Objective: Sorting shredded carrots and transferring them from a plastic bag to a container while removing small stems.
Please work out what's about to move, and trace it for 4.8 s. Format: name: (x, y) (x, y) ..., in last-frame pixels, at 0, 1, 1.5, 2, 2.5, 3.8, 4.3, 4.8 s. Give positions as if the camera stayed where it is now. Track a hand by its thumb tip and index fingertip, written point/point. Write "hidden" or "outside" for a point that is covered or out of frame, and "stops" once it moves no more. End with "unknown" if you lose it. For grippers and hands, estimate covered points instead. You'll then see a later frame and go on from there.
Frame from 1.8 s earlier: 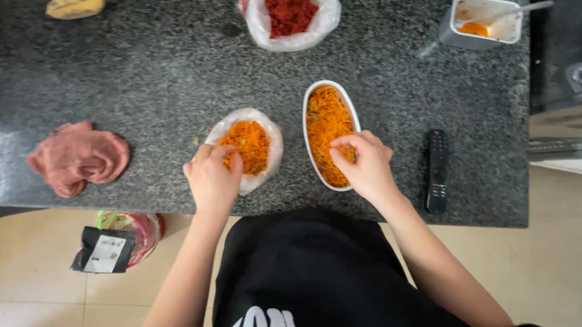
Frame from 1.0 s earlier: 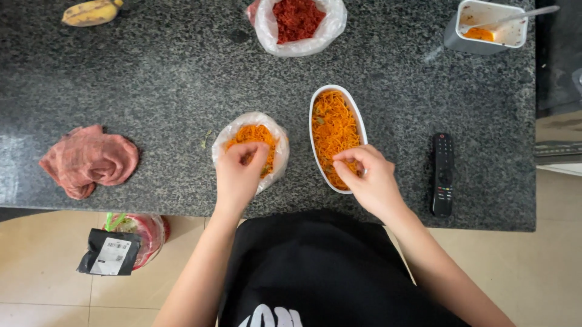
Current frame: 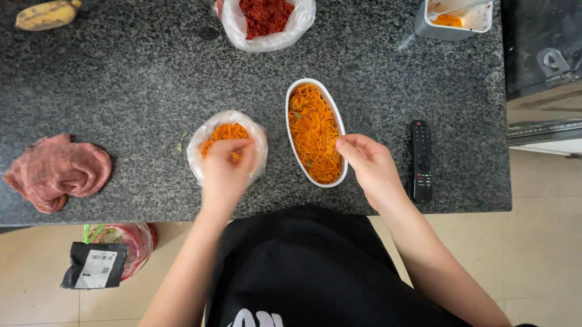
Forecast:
thin carrot shred: hidden (349, 140) (357, 142) (360, 143) (349, 147) (322, 149) (333, 148) (330, 154)
left hand: (252, 149)/(248, 143) (315, 143)/(314, 146) (361, 155)/(353, 144) (342, 163)/(338, 167) (337, 158)/(336, 152) (319, 158)/(315, 154) (326, 163)/(320, 158) (327, 166)/(320, 163)
right hand: (341, 143)/(335, 142) (361, 137)/(356, 135) (368, 141)/(359, 144) (371, 139)/(362, 140) (358, 141)/(349, 145) (335, 142)/(328, 147) (343, 149)/(336, 148) (336, 160)/(337, 158)

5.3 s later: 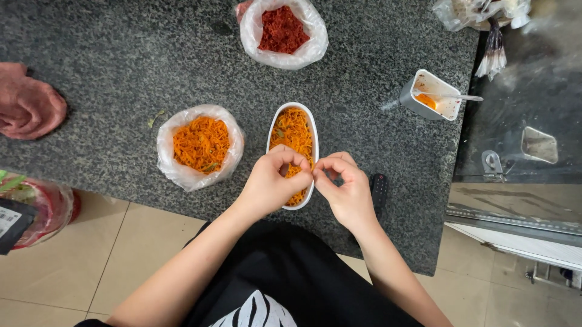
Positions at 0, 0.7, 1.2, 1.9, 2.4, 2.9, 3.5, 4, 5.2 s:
orange carrot strip: hidden hidden hidden hidden (227, 148) (262, 166) (256, 158) (264, 166) (269, 164)
left hand: (309, 176)/(304, 172) (300, 169)/(292, 166) (209, 162)/(206, 153) (197, 158)/(189, 157) (220, 163)/(219, 163) (254, 173)/(251, 175) (244, 163)/(250, 169) (257, 170)/(259, 173) (263, 171)/(263, 171)
right hand: (315, 175)/(317, 171) (312, 166)/(313, 160) (311, 165)/(330, 145) (295, 156)/(298, 140) (268, 163)/(266, 158) (268, 162)/(269, 160) (280, 155)/(285, 155) (271, 161)/(274, 160) (275, 161)/(274, 163)

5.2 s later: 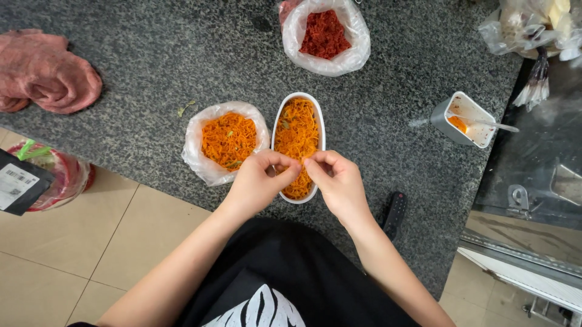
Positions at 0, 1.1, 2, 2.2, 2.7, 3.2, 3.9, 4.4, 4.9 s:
left hand: (297, 170)/(295, 170) (300, 168)/(301, 174) (297, 171)/(284, 170) (292, 170)/(292, 157) (238, 151)/(234, 141) (226, 134)/(224, 131) (250, 135)/(248, 132) (302, 164)/(300, 170) (303, 167)/(300, 162)
right hand: (308, 162)/(306, 164) (312, 166)/(307, 163) (329, 160)/(329, 157) (332, 159)/(332, 156) (328, 164)/(326, 160) (325, 165)/(322, 161) (323, 165)/(320, 160) (314, 161)/(309, 159) (315, 163)/(314, 163)

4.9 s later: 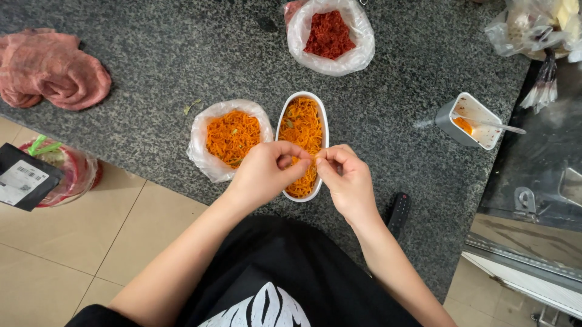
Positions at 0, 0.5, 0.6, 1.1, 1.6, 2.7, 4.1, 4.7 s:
left hand: (305, 164)/(303, 160) (310, 163)/(301, 159) (310, 162)/(301, 160) (298, 152)/(295, 149) (287, 164)/(287, 153) (280, 151)/(277, 149) (301, 166)/(297, 160) (298, 164)/(293, 158)
right hand: (318, 161)/(316, 161) (315, 161)/(315, 162) (317, 160)/(312, 161) (330, 155)/(326, 150) (327, 157)/(321, 152) (318, 159)/(313, 154) (320, 163)/(319, 164) (308, 164)/(309, 159)

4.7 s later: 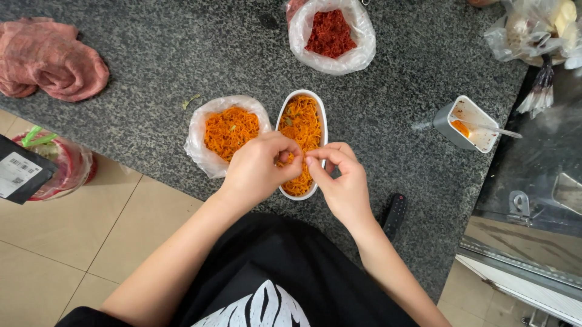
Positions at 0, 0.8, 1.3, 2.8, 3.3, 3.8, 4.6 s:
small clump of carrot shreds: hidden hidden hidden hidden hidden (268, 143) (314, 154)
small green leafy stem: hidden hidden hidden (205, 145) (226, 141) (255, 145) (287, 156)
left hand: (299, 162)/(294, 155) (296, 161)/(295, 154) (251, 159)/(242, 140) (204, 161)/(207, 149) (212, 161)/(197, 147) (259, 153)/(255, 145) (307, 156)/(304, 152)
right hand: (308, 162)/(309, 157) (329, 153)/(321, 154) (331, 159)/(325, 162) (212, 158)/(219, 141) (238, 144)/(244, 139) (277, 150)/(277, 147) (326, 157)/(317, 152)

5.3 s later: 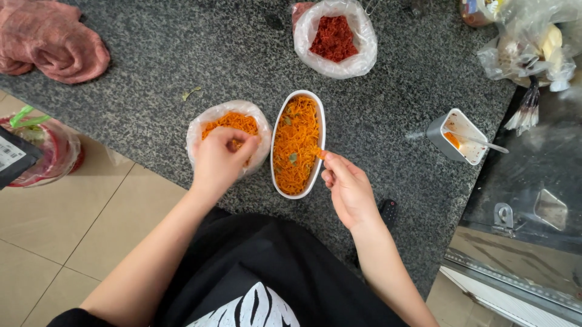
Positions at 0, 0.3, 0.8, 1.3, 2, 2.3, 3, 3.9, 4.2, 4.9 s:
small clump of carrot shreds: (317, 152) (310, 157) (314, 159) (315, 161) (314, 155) (309, 154) (300, 163) (310, 163) (305, 159) (304, 165)
left hand: (254, 141)/(247, 144) (266, 148)/(259, 148) (294, 160)/(289, 159) (299, 154)/(302, 164) (247, 143)/(249, 131) (298, 161)/(298, 159) (291, 158)/(297, 164) (299, 164)/(298, 165) (298, 162)/(297, 165) (301, 171)/(294, 168)
right hand: (331, 156)/(321, 155) (322, 159)/(312, 158) (323, 162)/(318, 157) (324, 160)/(317, 160) (324, 158)/(313, 156) (322, 155)/(315, 155) (303, 168)/(309, 163) (315, 162)/(314, 160) (313, 163)/(311, 160) (307, 167)/(308, 167)

